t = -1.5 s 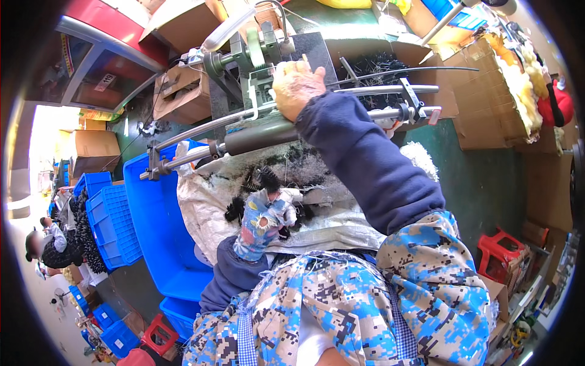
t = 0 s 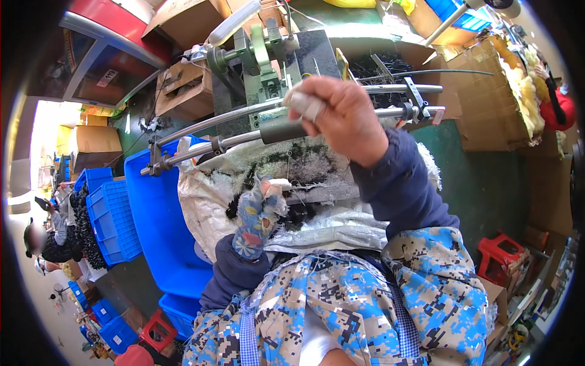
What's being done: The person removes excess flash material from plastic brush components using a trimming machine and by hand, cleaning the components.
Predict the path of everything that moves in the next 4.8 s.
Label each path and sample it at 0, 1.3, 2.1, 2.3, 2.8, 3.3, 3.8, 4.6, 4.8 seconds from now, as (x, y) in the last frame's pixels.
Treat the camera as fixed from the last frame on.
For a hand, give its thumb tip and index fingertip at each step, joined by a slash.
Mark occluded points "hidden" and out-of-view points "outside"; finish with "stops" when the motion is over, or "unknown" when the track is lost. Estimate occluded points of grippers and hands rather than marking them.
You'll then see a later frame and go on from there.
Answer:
sliding machine carriage with dark sleeve: (294, 129) (294, 129) (297, 127) (295, 127) (252, 137) (297, 126) stops
black wire-stem brush: (289, 99) (290, 45) (298, 61) (297, 61) (298, 60) (300, 60) hidden hidden hidden
black wire-stem brush: hidden hidden (299, 171) (316, 171) (312, 175) (282, 154) (269, 134) (292, 44) (292, 46)
left hand: (276, 185)/(286, 185) (264, 184)/(274, 182) (279, 194)/(284, 179) (294, 194)/(301, 177) (290, 199)/(296, 183) (268, 188)/(272, 172) (267, 172)/(272, 161) (277, 193)/(276, 168) (274, 188)/(273, 173)
right hand: (298, 99)/(290, 106) (299, 65)/(299, 62) (314, 75)/(323, 55) (316, 81)/(321, 62) (279, 88)/(281, 73) (334, 55)/(329, 46) (268, 152)/(268, 156) (306, 65)/(304, 60) (303, 67)/(301, 63)

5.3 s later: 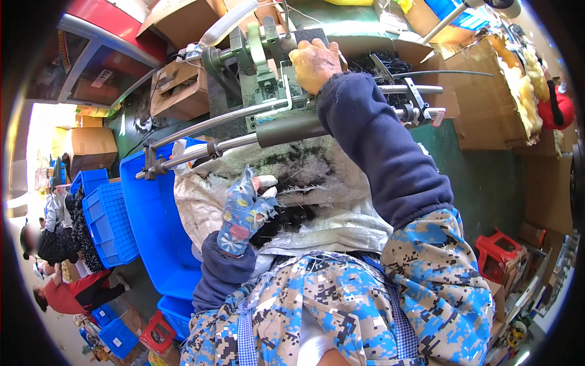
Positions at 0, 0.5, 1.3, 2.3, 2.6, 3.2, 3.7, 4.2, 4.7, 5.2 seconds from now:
sliding machine carriage with dark sleeve: (293, 128) (293, 130) (294, 127) (294, 129) (294, 129) (294, 129) (294, 129) (273, 134) (294, 130) (294, 129)
black wire-stem brush: (289, 46) (292, 62) (297, 58) hidden hidden hidden hidden hidden hidden hidden
black wire-stem brush: hidden (279, 186) (274, 194) (302, 132) (301, 62) (289, 50) (290, 56) (276, 64) (293, 61) hidden
black wire-stem brush: hidden hidden hidden hidden hidden hidden (254, 192) (254, 190) (247, 184) (237, 174)
left hand: (273, 192)/(273, 178) (270, 190)/(269, 181) (264, 200)/(263, 189) (269, 225)/(274, 198) (259, 206)/(252, 170) (257, 201)/(241, 169) (258, 206)/(243, 176) (261, 198)/(252, 184) (246, 198)/(238, 186) (242, 189)/(234, 179)
right hand: (300, 67)/(299, 63) (313, 83)/(318, 62) (335, 58)/(327, 54) (319, 137)/(314, 129) (317, 75)/(316, 70) (300, 65)/(301, 62) (305, 69)/(305, 58) (288, 85)/(296, 65) (326, 71)/(324, 60) (357, 41)/(365, 34)

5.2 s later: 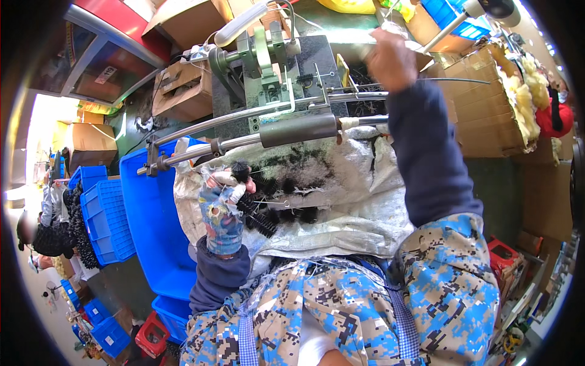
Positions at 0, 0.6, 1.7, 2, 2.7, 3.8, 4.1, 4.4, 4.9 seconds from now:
black wire-stem brush: (240, 171) (305, 74) (291, 53) (300, 63) (297, 65) hidden hidden hidden hidden
black wire-stem brush: hidden hidden hidden hidden (258, 189) (304, 54) (296, 51) (295, 51) (299, 63)
left hand: (244, 187)/(237, 176) (252, 177)/(257, 165) (277, 194)/(275, 178) (269, 185)/(269, 173) (266, 192)/(262, 184) (248, 176)/(254, 161) (251, 177)/(253, 163) (258, 178)/(260, 164) (256, 176)/(261, 163)
right hand: (362, 47)/(370, 41) (316, 67)/(314, 60) (301, 70)/(303, 65) (319, 86)/(325, 66) (320, 85)/(325, 71) (316, 70)/(312, 69) (308, 69)/(307, 65) (306, 70)/(303, 66) (320, 87)/(326, 68)

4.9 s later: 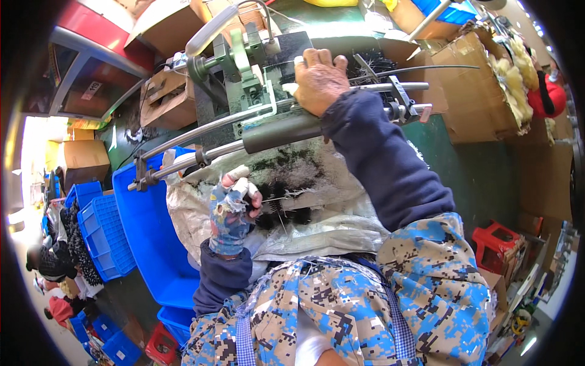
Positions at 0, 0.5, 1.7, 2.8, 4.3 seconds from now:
sliding machine carriage with dark sleeve: (282, 132) (254, 140) (283, 132) stops
black wire-stem brush: (265, 201) (267, 205) (263, 212) (266, 201) (274, 57)
left hand: (245, 182)/(249, 169) (249, 188)/(251, 173) (245, 195)/(249, 185) (248, 189)/(250, 180) (262, 199)/(258, 188)
right hand: (303, 86)/(307, 67) (277, 93)/(281, 75) (323, 38)/(326, 40) (320, 60)/(327, 53) (271, 73)/(282, 68)

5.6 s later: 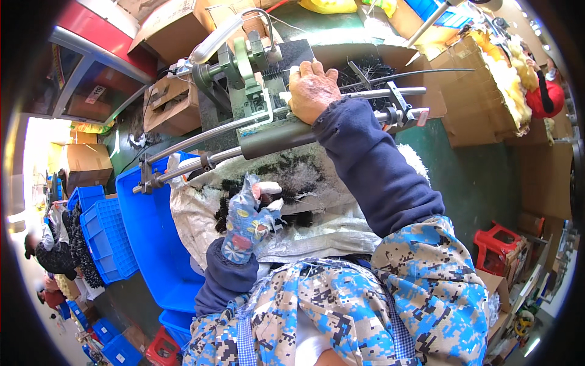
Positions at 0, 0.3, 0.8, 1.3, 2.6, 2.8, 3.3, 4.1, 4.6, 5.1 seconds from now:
sliding machine carriage with dark sleeve: (278, 139) (241, 150) (286, 138) (285, 138) (285, 138) (285, 138) (245, 149) (285, 138) stops
black wire-stem brush: (269, 199) (262, 203) (257, 198) (272, 190) (276, 63) (285, 72) hidden hidden hidden hidden
black wire-stem brush: hidden hidden hidden hidden (251, 200) (244, 199) (245, 197) (231, 204) (288, 90) (277, 61)
left hand: (281, 201)/(278, 188) (273, 202)/(269, 192) (270, 202)/(264, 188) (262, 184)/(264, 177) (238, 184)/(242, 171) (230, 184)/(236, 171) (230, 181)/(235, 171) (215, 185)/(218, 180) (247, 213)/(238, 179) (260, 201)/(252, 175)
right hand: (296, 93)/(302, 73) (263, 97)/(264, 87) (318, 64)/(313, 57) (292, 199)/(284, 185) (287, 78)/(282, 75) (304, 80)/(305, 68) (265, 101)/(268, 84) (347, 68)/(353, 62) (298, 96)/(298, 97) (283, 79)/(283, 76)

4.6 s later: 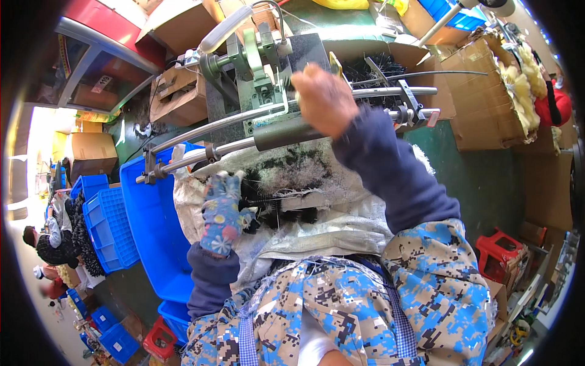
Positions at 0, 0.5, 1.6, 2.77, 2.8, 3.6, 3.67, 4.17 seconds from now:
sliding machine carriage with dark sleeve: (292, 132) (292, 132) (254, 142) (290, 134) (290, 134) (290, 134) (290, 134) (254, 141)
black wire-stem brush: (294, 84) (284, 55) hidden hidden hidden hidden hidden hidden
black wire-stem brush: hidden (256, 179) (243, 190) (295, 55) (293, 49) (284, 59) (287, 66) hidden
left hand: (250, 208)/(241, 173) (263, 196)/(255, 169) (255, 190)/(247, 177) (292, 192)/(289, 160) (294, 192)/(294, 162) (275, 200)/(274, 183) (273, 199)/(270, 183) (269, 197)/(266, 183)
right hand: (304, 91)/(304, 91) (290, 73)/(289, 70) (278, 92)/(279, 80) (306, 81)/(304, 76) (305, 69)/(303, 67) (297, 72)/(297, 62) (304, 74)/(306, 60) (277, 90)/(280, 75)

